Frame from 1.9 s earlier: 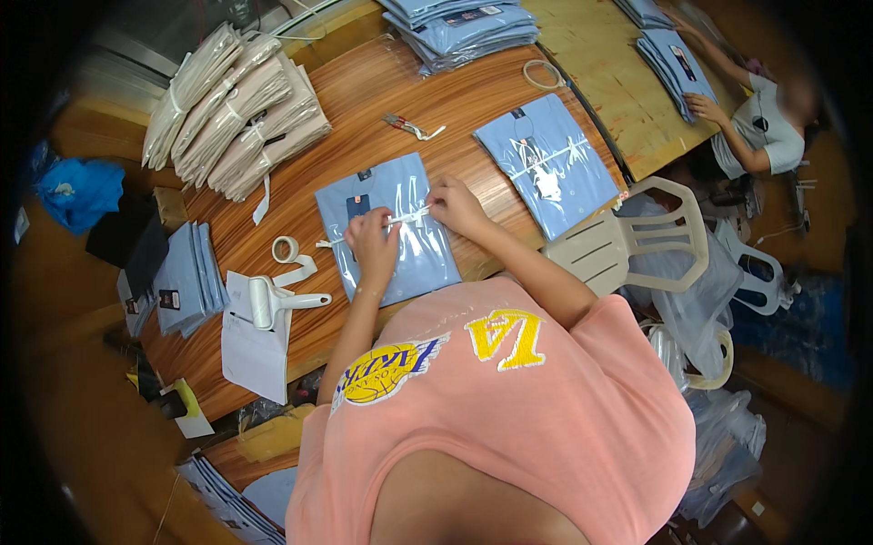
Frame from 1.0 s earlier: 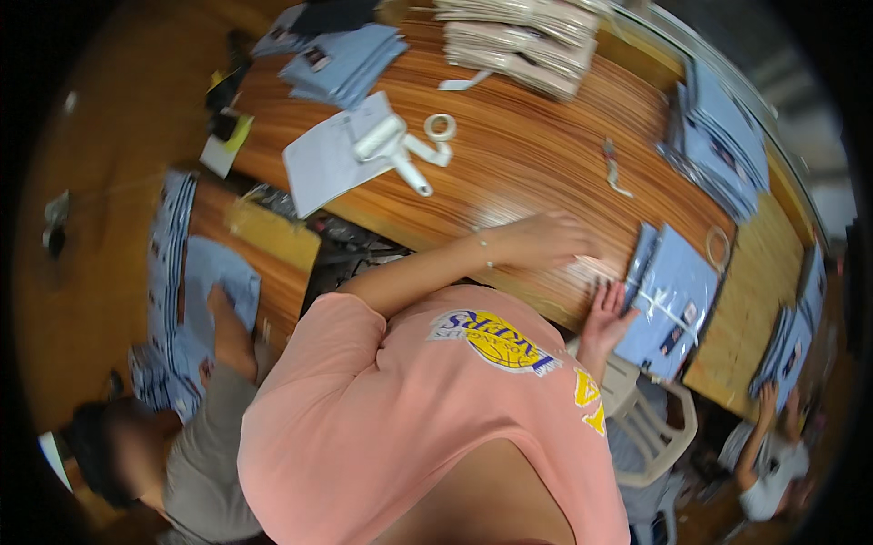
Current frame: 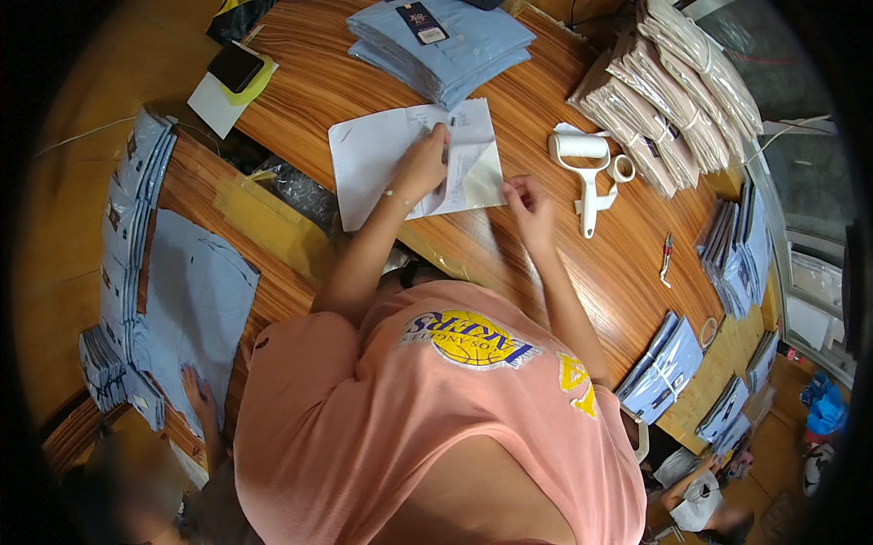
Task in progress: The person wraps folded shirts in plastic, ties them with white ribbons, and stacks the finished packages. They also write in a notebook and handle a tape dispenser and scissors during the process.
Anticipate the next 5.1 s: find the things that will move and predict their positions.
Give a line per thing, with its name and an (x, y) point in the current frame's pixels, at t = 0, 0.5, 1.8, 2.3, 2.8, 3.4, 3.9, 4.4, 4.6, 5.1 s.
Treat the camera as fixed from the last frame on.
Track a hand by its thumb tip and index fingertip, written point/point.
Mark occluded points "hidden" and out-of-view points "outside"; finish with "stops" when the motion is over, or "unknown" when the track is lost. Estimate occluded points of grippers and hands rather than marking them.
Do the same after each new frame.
white lint roller: (584, 169) (584, 169) (584, 169) (584, 169) (583, 151) (514, 177) (504, 186) (459, 175) stops
black pen: (445, 150) (552, 153) (502, 142) (491, 158) hidden hidden hidden hidden hidden hidden
left hand: (450, 159)/(446, 144) (477, 188)/(477, 153) (488, 203)/(479, 166) (470, 163)/(464, 133) (489, 174)/(479, 140) (478, 160)/(484, 138) (493, 177)/(486, 143) (568, 227)/(586, 199) (481, 184)/(495, 157) (563, 248)/(577, 217)
right hand: (508, 183)/(513, 182) (553, 142)/(538, 146) (477, 129)/(480, 127) (481, 149)/(486, 152) (585, 164)/(603, 148) (533, 192)/(529, 163) (605, 269)/(616, 254) (692, 323)/(696, 312) (740, 302)/(744, 300) (763, 283)/(766, 292)

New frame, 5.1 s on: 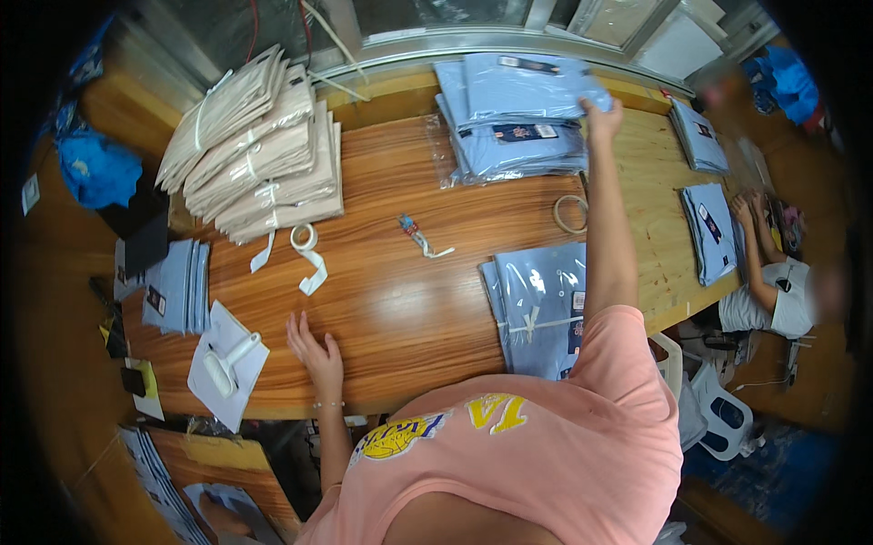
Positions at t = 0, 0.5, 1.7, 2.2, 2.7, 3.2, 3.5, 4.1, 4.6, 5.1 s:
plastic-wrapped blue shirts: (532, 86) (470, 258) (386, 340) stops
roll of white ribbon: (304, 237) (304, 237) (304, 237) (304, 237) (329, 268) (237, 265) (255, 279) stops
small red thread scissors: (413, 232) (413, 232) (413, 232) (413, 232) (413, 232) (413, 232) (413, 232) (413, 232) (413, 232) (433, 222)
left hand: (325, 336)/(300, 313) (347, 278)/(325, 236) (379, 317)/(373, 291) (315, 303)/(314, 301) (328, 272)/(327, 260) (257, 267)/(245, 261) (329, 261)/(328, 253) (305, 338)/(299, 340) (289, 344)/(285, 342) (275, 345)/(269, 333)
right hand: (578, 97)/(597, 98) (535, 222)/(547, 179) (382, 312)/(380, 285) (325, 312)/(321, 310) (350, 355)/(347, 360) (424, 246)/(425, 250) (434, 223)/(435, 228) (473, 294)/(466, 288) (543, 109)/(586, 123) (438, 217)/(444, 204)

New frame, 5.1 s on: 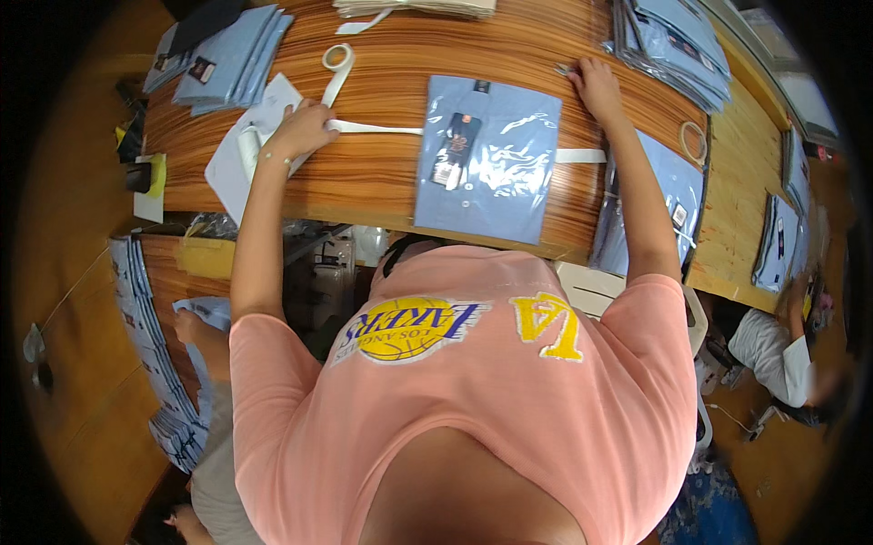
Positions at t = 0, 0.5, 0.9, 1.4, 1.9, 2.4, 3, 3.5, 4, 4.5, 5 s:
plastic-wrapped blue shirts: (679, 27) (679, 27) (679, 27) (679, 27) (679, 27) (679, 27) (679, 27) (677, 15) (681, 25) (686, 20) (737, 59)
small red thread scissors: (569, 72) (445, 145) (390, 162) (383, 159) (385, 150) (386, 144) (439, 123) (524, 49) stops
left hand: (334, 135)/(330, 123) (356, 128)/(365, 127) (349, 144)/(382, 121) (358, 157)/(394, 116) (364, 156)/(398, 114) (368, 158)/(404, 114) (351, 153)/(377, 108) (460, 168)/(456, 123) (454, 166)/(438, 117) (446, 155)/(426, 113) (428, 52)/(398, 23)
right hand: (567, 74)/(576, 65) (442, 115)/(442, 115) (387, 151)/(387, 155) (381, 139)/(383, 150) (382, 128)/(384, 146) (384, 128)/(387, 144) (438, 96)/(441, 100) (701, 47)/(721, 82) (729, 81)/(727, 107) (751, 49)/(759, 69) unknown

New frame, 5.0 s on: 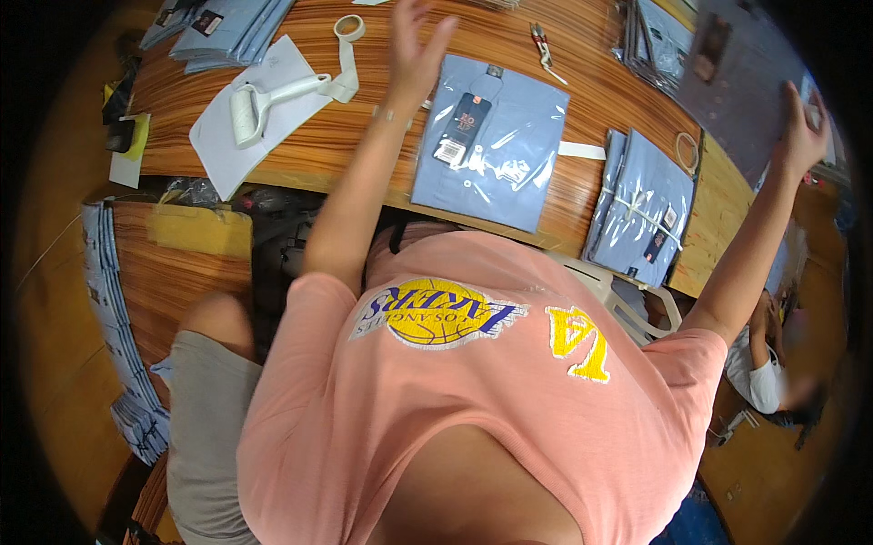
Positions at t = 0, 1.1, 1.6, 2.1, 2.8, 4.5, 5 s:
plastic-wrapped blue shirts: (743, 79) (485, 145) stops
strip of white ribbon: (581, 151) (581, 151) (581, 151) (581, 151) (581, 151) (402, 111) (416, 106)
left hand: (455, 26)/outside (488, 120)/(493, 88) (485, 126)/(488, 95) (487, 120)/(490, 91) (495, 102)/(492, 75) (376, 107)/(363, 109) (412, 115)/(391, 132)

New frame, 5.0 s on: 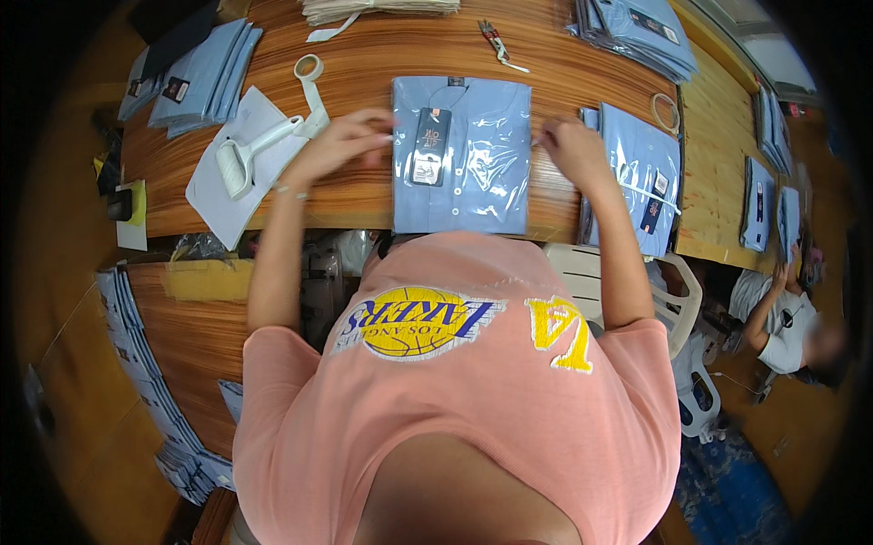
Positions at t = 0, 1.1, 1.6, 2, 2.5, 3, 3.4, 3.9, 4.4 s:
strip of white ribbon: (382, 132) (377, 143) (460, 126) (466, 158) (472, 153) (470, 146) (467, 143) (502, 155) (510, 142)
left hand: (382, 140)/(367, 160) (336, 129)/(345, 119) (452, 153)/(461, 150) (482, 158)/(476, 152) (480, 150)/(471, 150) (469, 138)/(458, 142) (465, 143)/(458, 144) (507, 159)/(506, 161) (506, 151)/(499, 153)
right hand: (542, 137)/(546, 135) (586, 159)/(589, 159) (500, 148)/(504, 147) (478, 154)/(473, 149) (486, 137)/(479, 120) (500, 157)/(499, 153) (483, 150)/(483, 143) (520, 154)/(522, 157) (516, 147)/(514, 143)

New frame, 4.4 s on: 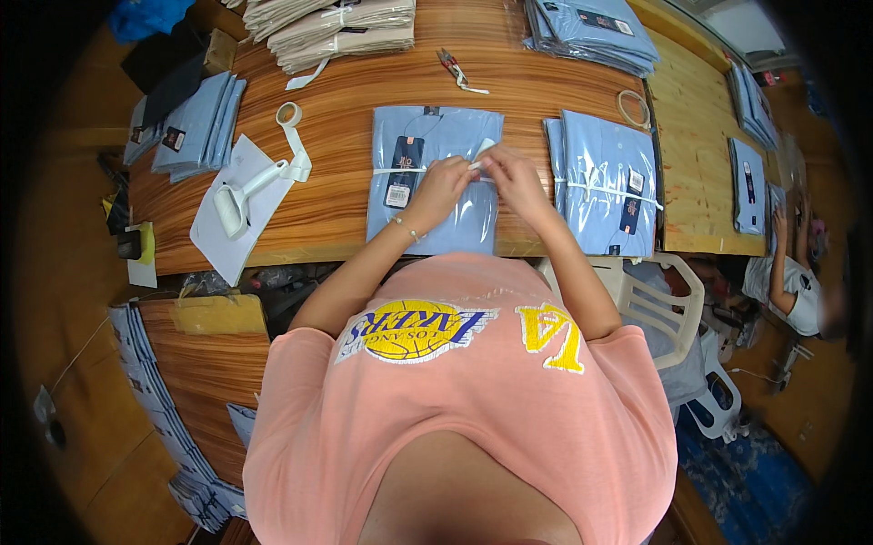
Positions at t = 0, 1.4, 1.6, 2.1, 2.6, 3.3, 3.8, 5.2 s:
white lint roller: (241, 200) (241, 200) (241, 200) (241, 200) (241, 200) (241, 200) (241, 200) (335, 133)
plastic-wrapped blue shirts: (434, 180) (434, 180) (434, 180) (434, 180) (434, 180) (439, 172) (615, 189) (547, 173)
strip of white ribbon: (476, 163) (467, 176) (465, 176) (455, 172) (451, 175) (485, 165) (636, 189) (550, 174)
left hand: (474, 173)/(469, 176) (467, 167)/(459, 163) (466, 169)/(457, 165) (453, 177)/(444, 171) (444, 176)/(439, 163) (395, 159)/(392, 153) (588, 193)/(573, 170) (260, 185)/(249, 190)
right hand: (482, 168)/(480, 164) (469, 168)/(465, 164) (472, 167)/(468, 165) (464, 168)/(457, 158) (474, 175)/(475, 169) (493, 171)/(503, 161) (658, 199)/(660, 193) (336, 145)/(339, 130)

